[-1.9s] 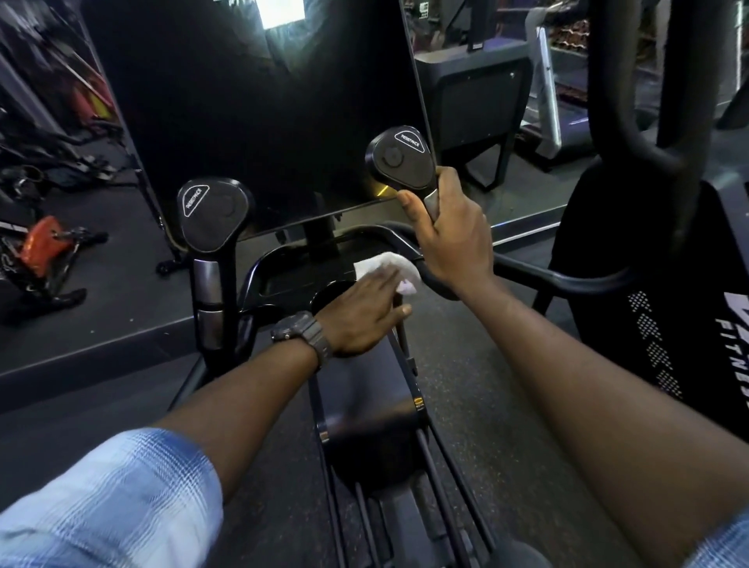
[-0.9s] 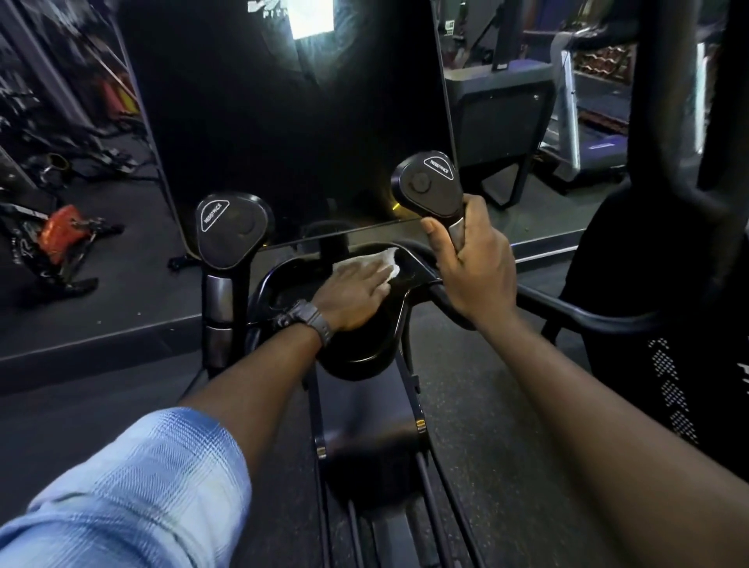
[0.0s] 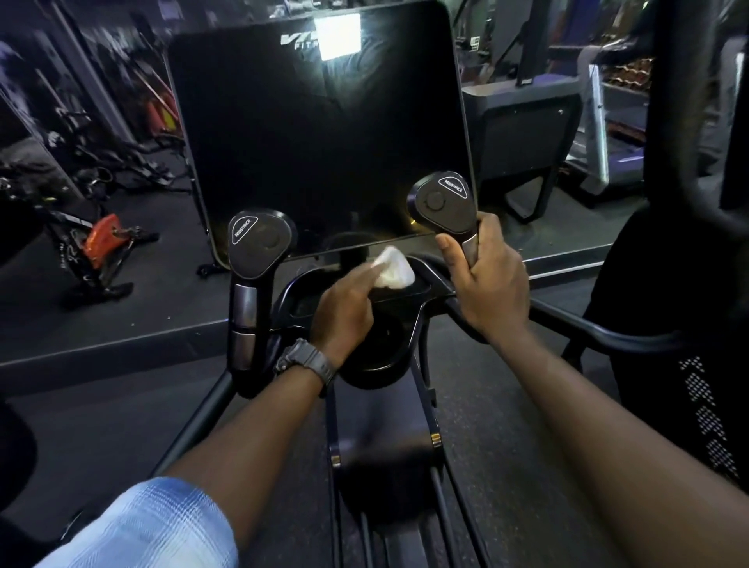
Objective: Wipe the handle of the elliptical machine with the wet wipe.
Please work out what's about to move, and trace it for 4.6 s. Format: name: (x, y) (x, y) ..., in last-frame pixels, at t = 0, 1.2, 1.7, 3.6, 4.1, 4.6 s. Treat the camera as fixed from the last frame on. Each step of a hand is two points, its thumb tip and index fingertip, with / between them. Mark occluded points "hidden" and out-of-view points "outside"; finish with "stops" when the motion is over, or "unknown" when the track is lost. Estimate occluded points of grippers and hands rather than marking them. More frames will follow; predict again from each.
white wet wipe: (393, 269) (359, 243) (410, 236) hidden (458, 181) (462, 145)
left hand: (355, 295)/(382, 259) (390, 259)/(356, 229) (437, 257)/(422, 246) unknown

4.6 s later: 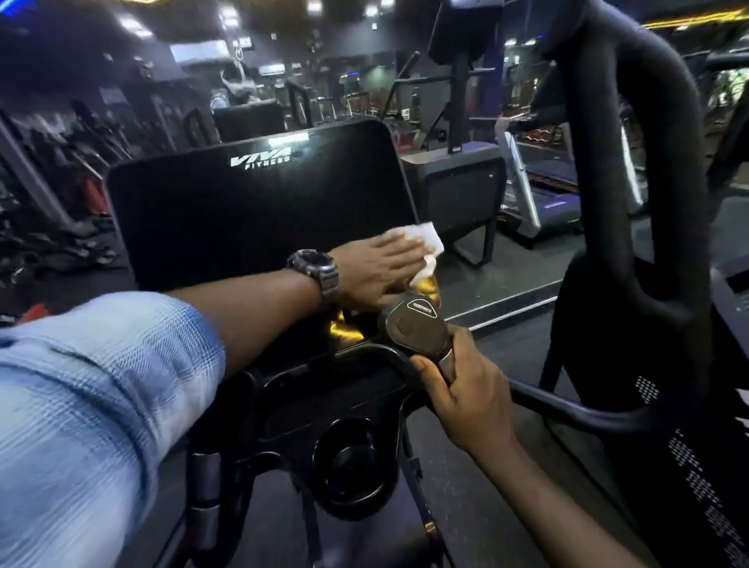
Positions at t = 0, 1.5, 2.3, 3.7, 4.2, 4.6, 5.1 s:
white wet wipe: (419, 247) (386, 171) (399, 185) (347, 123) (306, 125) (300, 142) (337, 204)
left hand: (414, 291)/(430, 255) (394, 216)/(398, 176) (405, 249)/(408, 187) (380, 164)/(346, 122) (351, 186)/(316, 124) (334, 214)/(312, 144) (335, 284)/(345, 212)
right hand: (417, 350)/(437, 334) (363, 322)/(395, 286) (362, 322)/(391, 286) (361, 324)/(390, 285) (362, 328)/(391, 287) stops

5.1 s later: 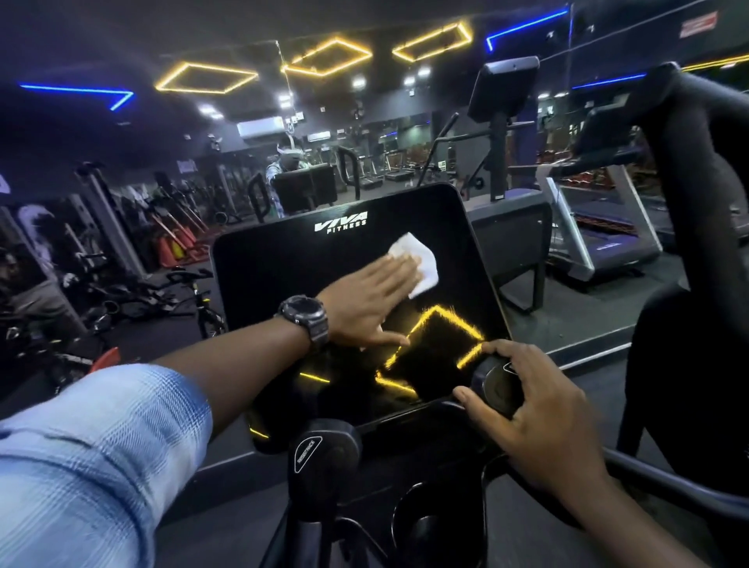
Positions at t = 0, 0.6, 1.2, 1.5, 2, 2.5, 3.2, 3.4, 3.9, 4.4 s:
white wet wipe: (413, 262) (334, 203) (353, 233) (379, 303) (281, 267) (236, 257) (259, 361) (280, 399) (260, 407) (217, 311)
left hand: (412, 340)/(420, 270) (364, 247)/(342, 201) (365, 284)/(358, 237) (385, 369)/(382, 313) (346, 310)/(289, 268) (304, 287)/(245, 254) (286, 392)/(270, 362) (286, 444)/(268, 397) (265, 440)/(265, 409) (246, 315)/(229, 315)

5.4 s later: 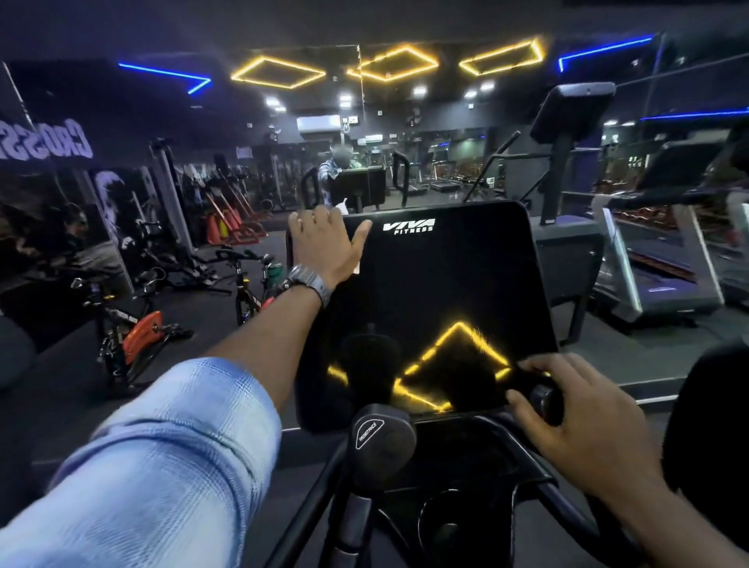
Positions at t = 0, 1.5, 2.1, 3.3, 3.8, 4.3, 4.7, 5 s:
white wet wipe: (341, 214) (352, 209) (394, 208) hidden hidden (498, 401) (395, 391) (357, 369)
left hand: (364, 221)/(330, 224) (376, 237)/(355, 209) (406, 221)/(383, 218) unknown
right hand: (504, 394)/(520, 369) (412, 364)/(390, 311) (415, 356)/(395, 308) (488, 340)/(496, 375) (517, 347)/(525, 388) (515, 347)/(522, 390) (517, 348)/(523, 394) (485, 361)/(517, 393)

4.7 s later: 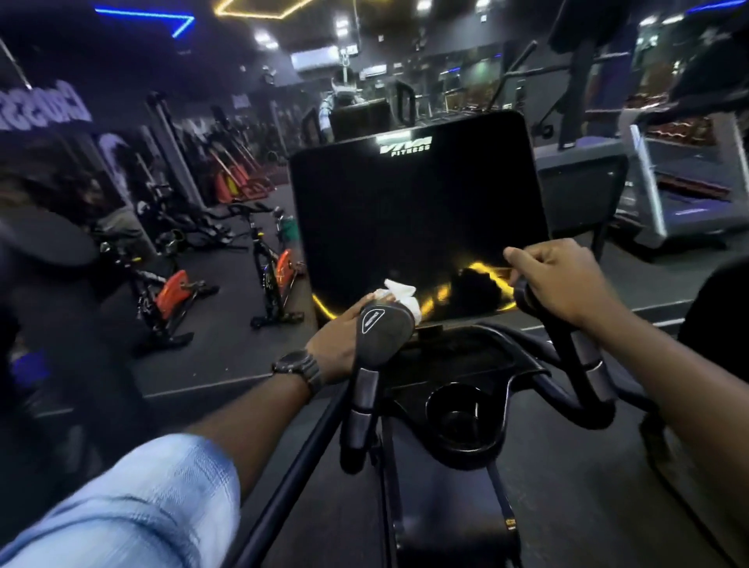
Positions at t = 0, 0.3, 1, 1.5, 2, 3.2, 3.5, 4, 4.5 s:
white wet wipe: (399, 297) (365, 285) (291, 252) (295, 218) (270, 165) outside (63, 209) (89, 247) (67, 258)
left hand: (394, 349)/(421, 342) (375, 323)/(372, 296) (333, 270)/(300, 247) (320, 254)/(306, 222) (297, 236)/(280, 173) (2, 290)/outside (67, 246)/(69, 220) (84, 281)/(96, 248) (69, 274)/(77, 253)
right hand: (506, 247)/(511, 287) (476, 259)/(505, 287) (317, 320)/(356, 329) (321, 318)/(354, 323) (314, 231)/(338, 206) (113, 265)/(70, 293) (76, 284)/(52, 325) (93, 305)/(57, 346) (113, 309)/(49, 362)

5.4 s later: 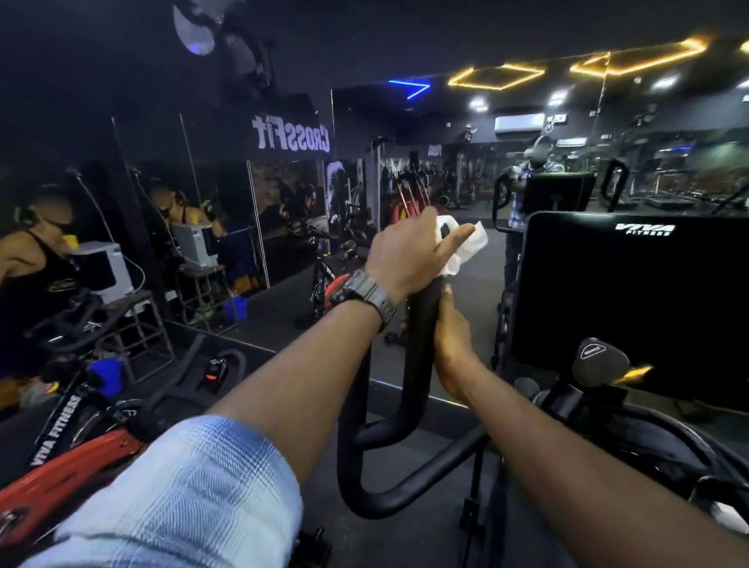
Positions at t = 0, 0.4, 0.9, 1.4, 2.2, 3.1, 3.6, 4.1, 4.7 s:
white wet wipe: (459, 244) (408, 246) (407, 256) (403, 255) (357, 304) (355, 431) (353, 420) (386, 432) (423, 384)
left hand: (466, 226)/(430, 235) (401, 266)/(388, 242) (406, 256)/(394, 247) (391, 237)/(395, 258) (376, 329)/(347, 306) (379, 411)/(362, 403) (386, 439)/(366, 415) (417, 450)/(398, 424) (411, 354)/(419, 354)
right hand: (443, 284)/(404, 301) (445, 287)/(408, 308) (445, 289)/(408, 306) (448, 288)/(407, 309) (448, 290)/(411, 312) (449, 290)/(410, 310) (447, 291)/(409, 313) (446, 290)/(409, 313) (441, 315)/(418, 319)

